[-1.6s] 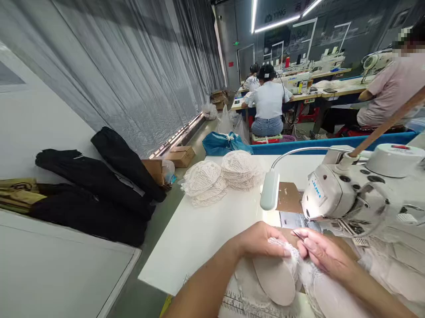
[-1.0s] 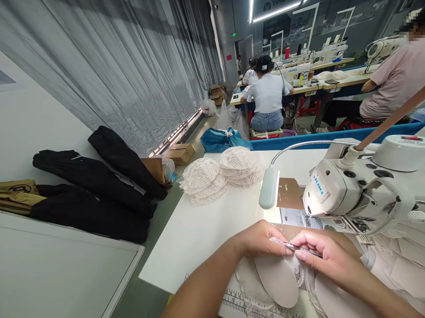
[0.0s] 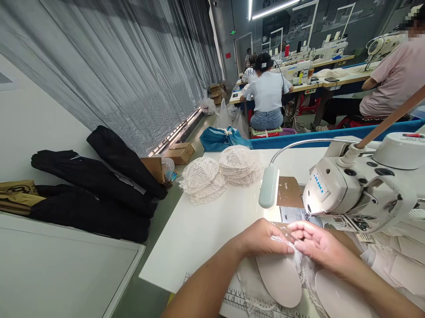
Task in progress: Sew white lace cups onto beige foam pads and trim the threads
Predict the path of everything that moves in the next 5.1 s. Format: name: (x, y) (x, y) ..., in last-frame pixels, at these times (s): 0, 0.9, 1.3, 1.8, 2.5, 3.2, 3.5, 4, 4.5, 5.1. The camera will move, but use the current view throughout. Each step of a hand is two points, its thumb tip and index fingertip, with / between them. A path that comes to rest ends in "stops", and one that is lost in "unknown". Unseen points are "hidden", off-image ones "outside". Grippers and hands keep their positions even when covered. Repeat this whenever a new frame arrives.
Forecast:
black thread snips: (292, 237) (299, 237) (303, 247) (295, 241) (304, 240) (307, 237) (297, 237) (301, 244) (301, 246) (301, 241)
beige foam pad with white lace cup: (276, 278) (276, 275) (277, 277) (278, 277) (275, 266) (276, 267) (276, 264) (281, 270) (282, 278) (290, 277)
left hand: (297, 254)/(292, 249) (294, 249)/(293, 247) (296, 254)/(292, 252) (298, 257)/(292, 253) (279, 245)/(276, 238) (289, 246)/(290, 242) (290, 242)/(290, 239) (297, 249)/(291, 246) (299, 257)/(278, 252) (289, 250)/(284, 247)
right hand: (292, 240)/(285, 235) (296, 238)/(292, 244) (293, 245)/(287, 248) (293, 238)/(290, 247) (290, 241)/(292, 245) (293, 236)/(289, 233) (300, 235)/(288, 233) (293, 240)/(288, 246) (291, 241)/(289, 247) (291, 241)/(289, 250)

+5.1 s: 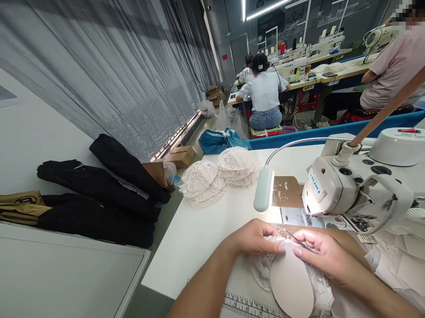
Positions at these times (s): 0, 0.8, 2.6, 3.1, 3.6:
black thread snips: (301, 243) (299, 249) hidden (313, 244) (310, 245)
beige foam pad with white lace cup: (291, 281) (285, 284) hidden (290, 262) (283, 272)

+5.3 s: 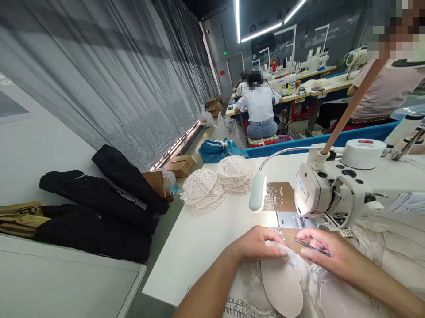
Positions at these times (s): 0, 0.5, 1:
black thread snips: (313, 249) (276, 229) (246, 213)
beige foam pad with white lace cup: (279, 283) (272, 259) (203, 213)
left hand: (289, 257)/(288, 251) (258, 280)/(260, 262) (181, 213)/(182, 212)

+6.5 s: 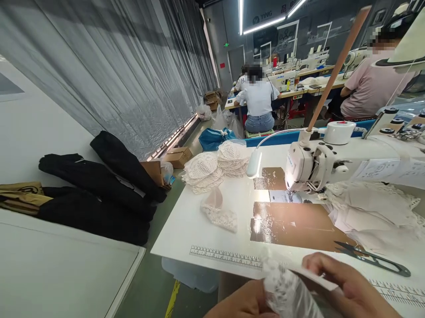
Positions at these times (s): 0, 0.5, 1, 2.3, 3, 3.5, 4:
beige foam pad with white lace cup: (292, 290) (298, 266) (287, 247) (285, 261) (286, 266) (298, 264) (250, 207)
left hand: (290, 317)/(308, 303) (292, 281)/(293, 264) (279, 245)/(273, 248) (290, 269)/(286, 262) (286, 249)/(281, 253) (295, 255)/(289, 255) (250, 194)/(244, 205)
right hand: (308, 291)/(315, 300) (306, 260)/(291, 235) (303, 242)/(303, 260) (291, 251)/(296, 266) (288, 244)/(290, 254) (293, 241)/(303, 258) (317, 219)/(313, 227)

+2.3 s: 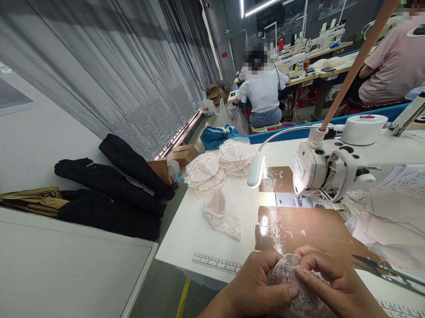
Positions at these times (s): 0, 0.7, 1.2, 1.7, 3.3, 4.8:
beige foam pad with white lace cup: (221, 216) (221, 216) (221, 216) (221, 216) (221, 216) (221, 227)
beige foam pad with white lace cup: (294, 284) (296, 288) (312, 291) (258, 217) (289, 204) (254, 223)
left hand: (299, 297)/(294, 283) (295, 269)/(288, 272) (306, 279)/(299, 276) (253, 203)/(246, 215) (294, 209)/(301, 205) (208, 214)/(208, 222)
right hand: (300, 272)/(307, 290) (297, 263)/(300, 272) (302, 261)/(315, 281) (332, 235)/(327, 242) (323, 227)/(299, 213) unknown

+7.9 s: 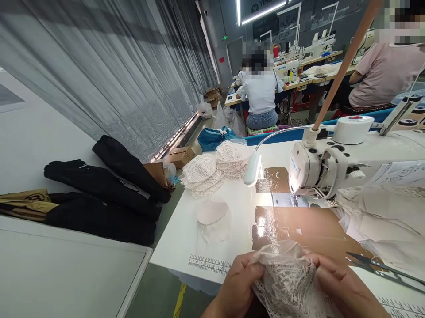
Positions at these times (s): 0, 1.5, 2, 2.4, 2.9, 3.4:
beige foam pad with white lace cup: (287, 281) (294, 290) (299, 288) (301, 285) (256, 196) (280, 207)
left hand: (267, 263)/(280, 269) (292, 281)/(291, 277) (298, 283)/(295, 277) (303, 272)/(295, 274) (260, 198)/(257, 211) (303, 229)/(299, 233)
right hand: (310, 263)/(304, 278) (291, 265)/(296, 283) (295, 261)/(302, 279) (301, 255)/(311, 272) (333, 230)/(324, 223) (313, 227)/(299, 227)

